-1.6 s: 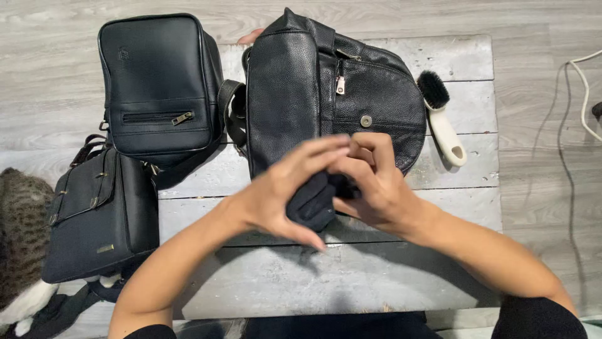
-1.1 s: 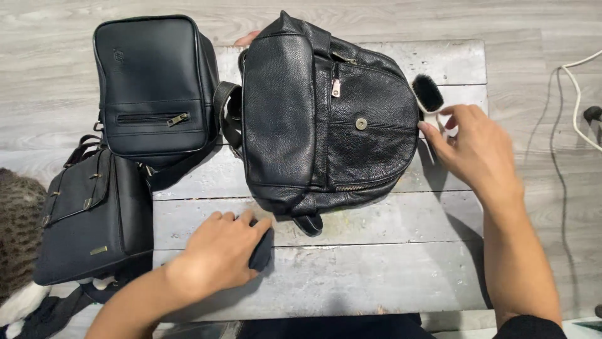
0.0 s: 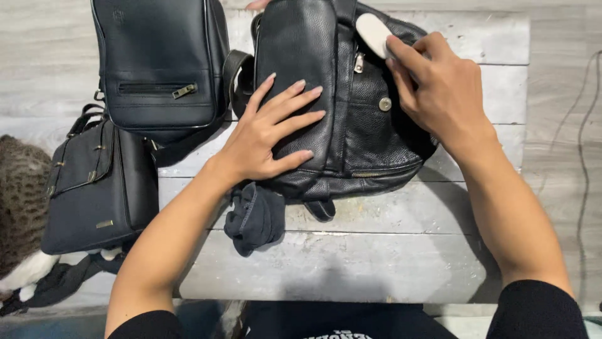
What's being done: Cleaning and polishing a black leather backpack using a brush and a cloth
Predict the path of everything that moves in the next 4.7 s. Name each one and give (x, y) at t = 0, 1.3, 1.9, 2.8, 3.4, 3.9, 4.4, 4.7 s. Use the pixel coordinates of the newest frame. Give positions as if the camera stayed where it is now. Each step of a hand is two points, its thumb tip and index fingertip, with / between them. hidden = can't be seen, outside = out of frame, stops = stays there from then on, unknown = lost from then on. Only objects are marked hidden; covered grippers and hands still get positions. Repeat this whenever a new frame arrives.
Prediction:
black leather backpack: (346, 92) (349, 95) (352, 94) (350, 94) (350, 96) (334, 92) (328, 94) (333, 95)
white brush with black bristles: (393, 55) (390, 130) (398, 159) (413, 94) (412, 94) (366, 84) (327, 135) (340, 45)
left hand: (312, 153)/(323, 114) (311, 147)/(320, 110) (311, 146)/(322, 111) (304, 176)/(311, 137) (267, 98)/(269, 91) (271, 118)/(284, 96) (275, 119)/(284, 100) (279, 117)/(285, 101)
right hand: (392, 62)/(390, 39) (415, 138)/(385, 127) (429, 170)/(390, 154) (402, 112)/(399, 107) (404, 113)/(399, 104) (371, 99)/(366, 58) (337, 143)/(312, 124) (347, 55)/(332, 26)

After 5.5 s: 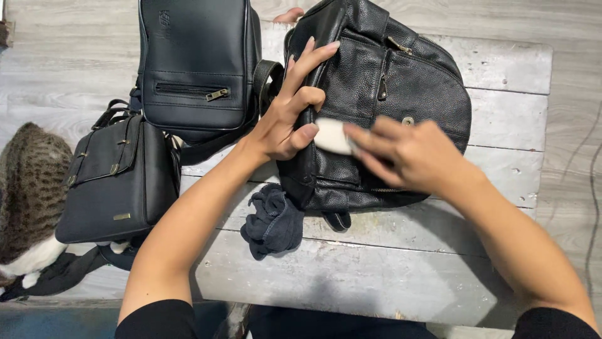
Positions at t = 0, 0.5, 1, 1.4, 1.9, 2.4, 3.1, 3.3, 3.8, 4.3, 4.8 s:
white brush with black bristles: (357, 142) (358, 149) (371, 88) (368, 143) (372, 134) (371, 135) (375, 130) (387, 57) (381, 113) (360, 170) (361, 167)
right hand: (360, 151)/(344, 127) (362, 159)/(344, 135) (373, 94)/(362, 72) (374, 151)/(355, 131) (375, 141)/(362, 121) (374, 146)/(361, 121) (379, 138)/(360, 119) (385, 65)/(379, 42) (384, 123)/(367, 100) (361, 180)/(341, 159) (361, 177)/(340, 154)

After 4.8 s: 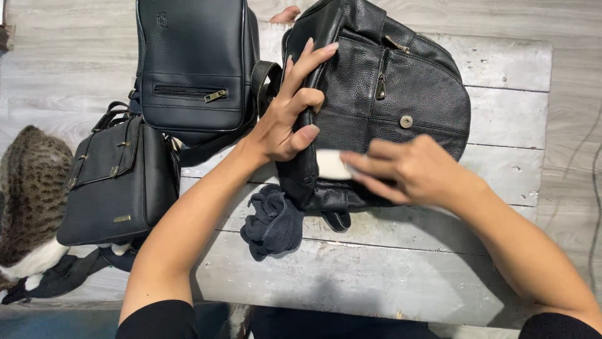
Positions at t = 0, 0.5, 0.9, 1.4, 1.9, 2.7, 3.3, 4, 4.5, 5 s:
white brush with black bristles: (360, 167) (385, 60) (372, 148) (368, 109) (375, 64) (360, 122) (362, 134) (359, 118) (384, 84) (363, 170)
left hand: (314, 130)/(317, 115) (316, 128)/(319, 113) (316, 129)/(318, 115) (316, 129)/(321, 114) (317, 130)/(322, 115) (317, 129)/(331, 111) (317, 129)/(322, 114) stops
right hand: (361, 177)/(339, 153) (384, 67)/(378, 40) (374, 158)/(359, 133) (369, 121)/(362, 92) (370, 73)/(369, 45) (359, 130)/(350, 101) (361, 144)/(348, 120) (359, 131)/(350, 99) (387, 97)/(376, 69) (366, 182)/(347, 156)

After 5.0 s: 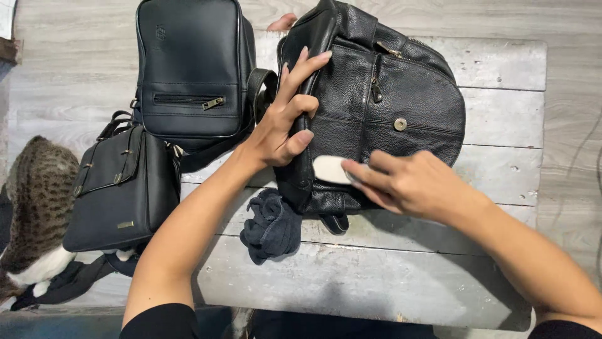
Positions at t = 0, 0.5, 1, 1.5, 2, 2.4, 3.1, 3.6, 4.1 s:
white brush with black bristles: (357, 173) (368, 100) (362, 135) (352, 158) (368, 68) (368, 179) (479, 75) (474, 96) (481, 112)
right hand: (362, 185)/(342, 159) (364, 111)/(357, 81) (363, 146)/(349, 119) (353, 170)/(337, 143) (365, 78)/(357, 51) (372, 191)/(350, 166) (471, 82)/(481, 56) (471, 98)/(485, 89) (482, 96)/(512, 92)

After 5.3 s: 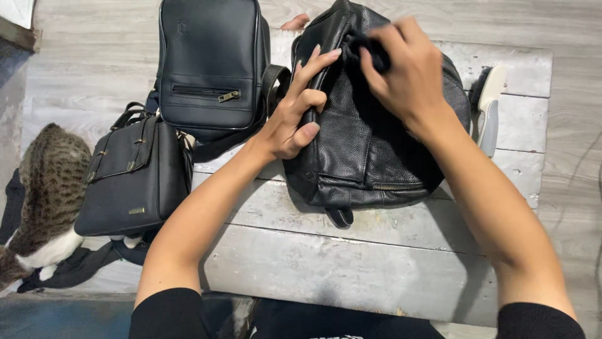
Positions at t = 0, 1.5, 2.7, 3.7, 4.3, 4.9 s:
white brush with black bristles: (489, 108) (489, 108) (489, 108) (489, 108) (497, 104) (469, 111)
dark crumpled cloth: (369, 52) (328, 172) (379, 226) (384, 240) stops
right hand: (365, 48)/(369, 35) (320, 200)/(333, 194) (373, 240)/(378, 233) (423, 190)/(421, 180) (497, 119)/(503, 109) (476, 120)/(466, 129)

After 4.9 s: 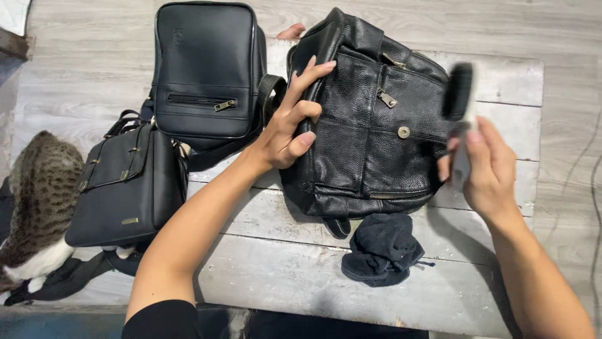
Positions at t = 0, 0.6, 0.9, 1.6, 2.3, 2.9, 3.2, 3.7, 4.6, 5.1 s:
black leather backpack: (367, 119) (371, 118) (379, 118) (406, 119) (384, 114) (381, 113) (393, 116) (403, 121) (393, 116) (388, 117)
white brush with black bristles: (463, 122) (485, 72) (487, 85) (484, 106) (313, 62) (319, 55) (376, 48) (362, 54) (310, 81) (367, 26)
left hand: (311, 135)/(316, 125) (339, 144)/(326, 81) (340, 129)/(325, 123) (327, 127)/(335, 90) (291, 121)/(288, 96) (309, 217)/(345, 146) (323, 176)/(343, 170) (349, 174)/(344, 178) (375, 195)/(386, 146) (374, 208)/(385, 144)
right hand: (470, 131)/(460, 139) (445, 102)/(475, 102) (450, 113)/(471, 112) (482, 113)/(485, 95) (338, 52)/(327, 43) (341, 55)/(332, 45) (367, 34)/(377, 34) (376, 50)/(354, 39) (318, 52)/(320, 46) (353, 56)/(383, 23)

